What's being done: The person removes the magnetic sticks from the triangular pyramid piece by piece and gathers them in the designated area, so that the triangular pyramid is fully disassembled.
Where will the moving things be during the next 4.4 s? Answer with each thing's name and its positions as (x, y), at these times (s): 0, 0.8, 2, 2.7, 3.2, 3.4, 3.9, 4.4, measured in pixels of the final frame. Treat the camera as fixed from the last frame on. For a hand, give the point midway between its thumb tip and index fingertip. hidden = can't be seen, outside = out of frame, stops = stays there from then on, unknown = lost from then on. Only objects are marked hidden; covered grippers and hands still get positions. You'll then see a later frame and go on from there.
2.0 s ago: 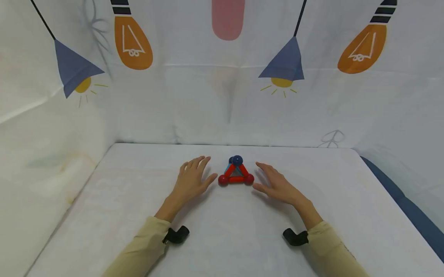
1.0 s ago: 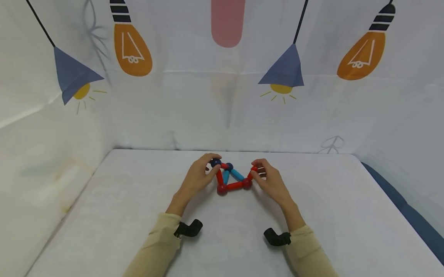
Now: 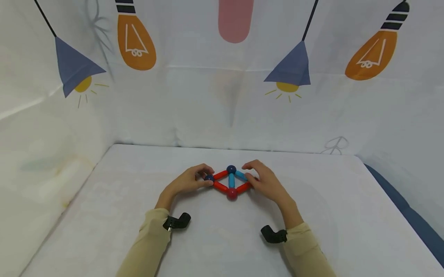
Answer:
dark blue magnetic ball: (210, 178) (209, 181) (210, 180) (210, 157) stops
red magnetic ball: (232, 194) (232, 194) hidden (241, 191) (241, 191) (240, 192) (237, 192) (236, 192)
red magnetic stick: (266, 187) (274, 193) stops
left hand: (213, 181) (210, 183) (211, 181) (211, 157) (211, 155) (213, 167) (224, 194) (224, 196)
right hand: (245, 173) (220, 176) (224, 190) (228, 191) (231, 195) stops

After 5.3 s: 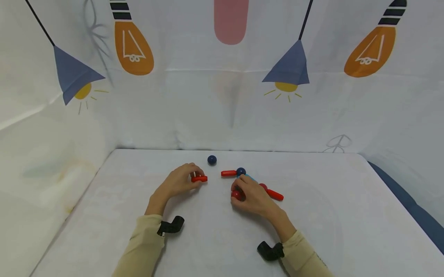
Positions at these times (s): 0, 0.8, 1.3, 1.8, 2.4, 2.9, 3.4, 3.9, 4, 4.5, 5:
dark blue magnetic ball: (241, 172) (241, 174) (234, 182) (233, 183) stops
red magnetic ball: (237, 195) (238, 198) (233, 210) (235, 211) stops
red magnetic stick: (199, 179) (191, 176) stops
red magnetic stick: (228, 173) (229, 175) (223, 185) (221, 187) (220, 185) (220, 186) (218, 187) (202, 181) (199, 180) (191, 180) (191, 180)
light blue magnetic stick: hidden (239, 185) (234, 196) stops
left hand: (201, 183) (193, 177) (222, 183) (225, 189) (222, 189) (223, 189) (221, 192) (205, 185) (201, 184) (193, 183) (192, 183)
right hand: (233, 197) (240, 182) (239, 184) (238, 186) stops

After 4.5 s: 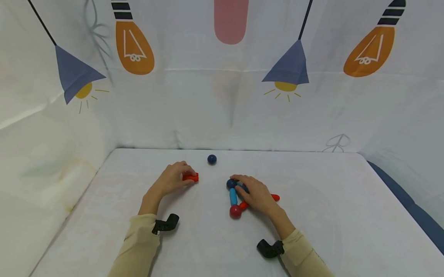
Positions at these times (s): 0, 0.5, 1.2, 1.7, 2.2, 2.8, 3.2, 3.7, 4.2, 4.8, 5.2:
dark blue magnetic ball: (231, 184) (231, 184) (230, 184) (227, 187) (225, 188) (222, 187) (216, 180) (196, 162) (199, 160) (203, 158) (203, 163)
red magnetic ball: (235, 212) (235, 212) (235, 211) (235, 215) (237, 215) (234, 217) (236, 219) (236, 215) (232, 209) (232, 202) (234, 204)
light blue magnetic stick: (233, 197) (233, 197) (233, 197) (231, 200) (230, 201) (227, 199) (225, 202) (227, 205) (224, 199) stops
left hand: (193, 182) (192, 182) (213, 183) (229, 191) (226, 192) (225, 192) (218, 182) (198, 164) (199, 161) (203, 158) (204, 159)
right hand: (234, 185) (235, 185) (238, 189) (235, 191) (235, 189) (228, 203) (229, 209) (229, 213) (225, 208) (225, 203) (228, 206)

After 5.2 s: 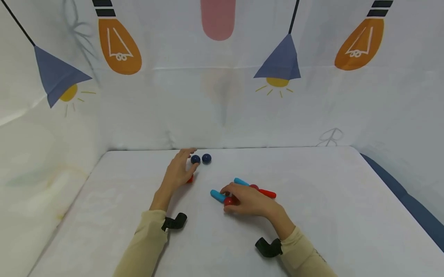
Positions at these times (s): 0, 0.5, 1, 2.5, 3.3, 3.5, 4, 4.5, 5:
red magnetic ball: (230, 202) (228, 201) (228, 199) (228, 200) (228, 202) (229, 201) (226, 198) (223, 196) (223, 195)
light blue magnetic stick: (218, 196) (217, 195) (216, 201) (183, 186) stops
left hand: (198, 159) (222, 196) (218, 206) (185, 190) (185, 189) (185, 188) (190, 187) (228, 200) (228, 201)
right hand: (223, 205) (223, 204) (223, 205) (224, 206) (237, 201) (237, 202) (234, 200) stops

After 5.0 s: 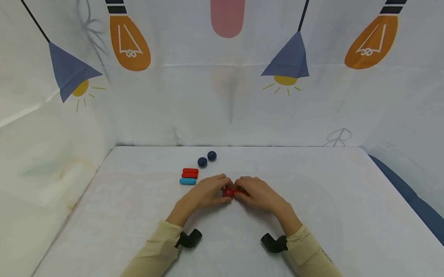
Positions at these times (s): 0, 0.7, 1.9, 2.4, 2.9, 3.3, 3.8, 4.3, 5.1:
red magnetic ball: (228, 192) (225, 180) (224, 160) (223, 159) (219, 161) stops
red magnetic stick: (239, 192) (238, 194) (226, 203) (225, 204) (225, 206) (229, 206) (245, 200) (249, 189) (248, 190)
light blue magnetic stick: hidden hidden (231, 185) (230, 185) (230, 187) (228, 189) (221, 191) (226, 193) (225, 194)
left hand: (232, 198) (228, 185) (226, 162) (227, 159) (231, 189) (232, 194) (224, 194) (228, 197) (228, 197)
right hand: (236, 196) (235, 198) (220, 209) (220, 210) (227, 209) (231, 209) (241, 208) (245, 194) (237, 195)

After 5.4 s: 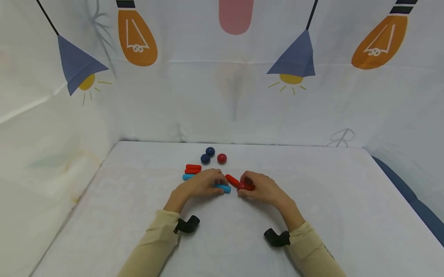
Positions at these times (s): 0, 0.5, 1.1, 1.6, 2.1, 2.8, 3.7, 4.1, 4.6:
red magnetic stick: (233, 181) (233, 182) (233, 181) (233, 182) (233, 181) (233, 182) (227, 191) (226, 195) (218, 194)
light blue magnetic stick: (223, 188) (215, 185) (205, 182) (198, 181) (191, 183) (192, 183) (187, 184) (187, 184) hidden
left hand: (226, 192) (218, 188) (207, 185) (199, 185) (190, 185) (191, 183) (230, 195) (228, 198) (219, 199)

